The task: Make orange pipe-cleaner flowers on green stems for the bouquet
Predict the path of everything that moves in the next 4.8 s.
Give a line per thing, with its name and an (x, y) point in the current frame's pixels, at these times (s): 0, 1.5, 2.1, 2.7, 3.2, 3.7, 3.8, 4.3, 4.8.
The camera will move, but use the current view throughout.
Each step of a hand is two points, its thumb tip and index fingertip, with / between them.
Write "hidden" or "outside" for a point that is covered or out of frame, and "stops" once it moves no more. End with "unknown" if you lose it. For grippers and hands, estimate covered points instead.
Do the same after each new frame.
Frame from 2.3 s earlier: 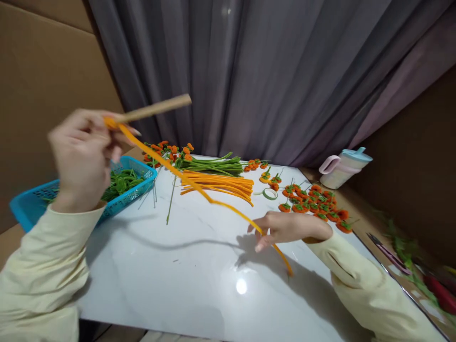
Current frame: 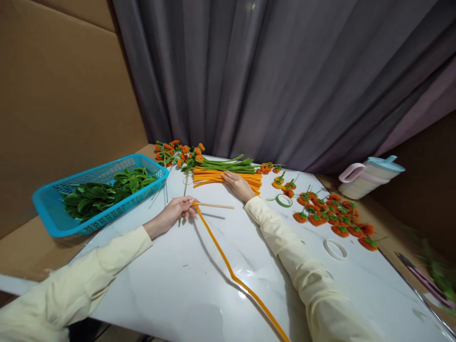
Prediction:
long orange pipe cleaner: (232, 276) (277, 293) (332, 303) (330, 278) (328, 274) (332, 276) (331, 276) (320, 284) (342, 295)
thin wooden stick: (215, 205) (250, 204) (265, 212) (280, 239) (284, 232) (299, 246) (300, 244) (285, 211) hidden
left hand: (197, 201)/(199, 205) (229, 198)/(230, 202) (245, 205)/(254, 212) (261, 210)/(250, 222) (257, 212)/(262, 207) (252, 224)/(288, 225) (253, 223)/(290, 226) (246, 203)/(264, 207) (243, 203)/(241, 212)
right hand: (226, 182)/(221, 175) (233, 226)/(236, 236) (265, 228)/(274, 240) (267, 211)/(268, 220) (265, 211)/(270, 224) (275, 235)/(270, 241) (272, 235)/(264, 239) (254, 210)/(253, 222) (259, 215)/(265, 228)

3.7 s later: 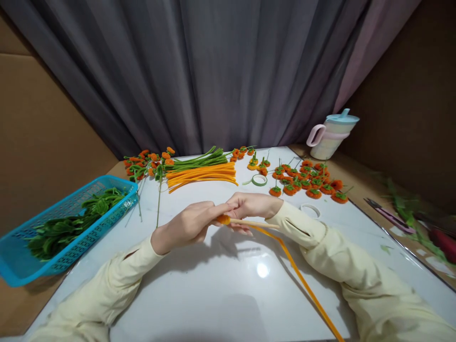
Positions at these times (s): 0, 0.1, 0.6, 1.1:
long orange pipe cleaner: (281, 243) (280, 243) (276, 253) (303, 256)
thin wooden stick: (251, 224) (251, 222) (238, 194) hidden
left hand: (209, 216)/(235, 207) (209, 215)/(236, 208) (201, 197)/(217, 196) (208, 196)/(209, 206)
right hand: (227, 220)/(232, 227) (225, 221)/(226, 226) (212, 202)/(213, 213) (224, 204)/(230, 215)

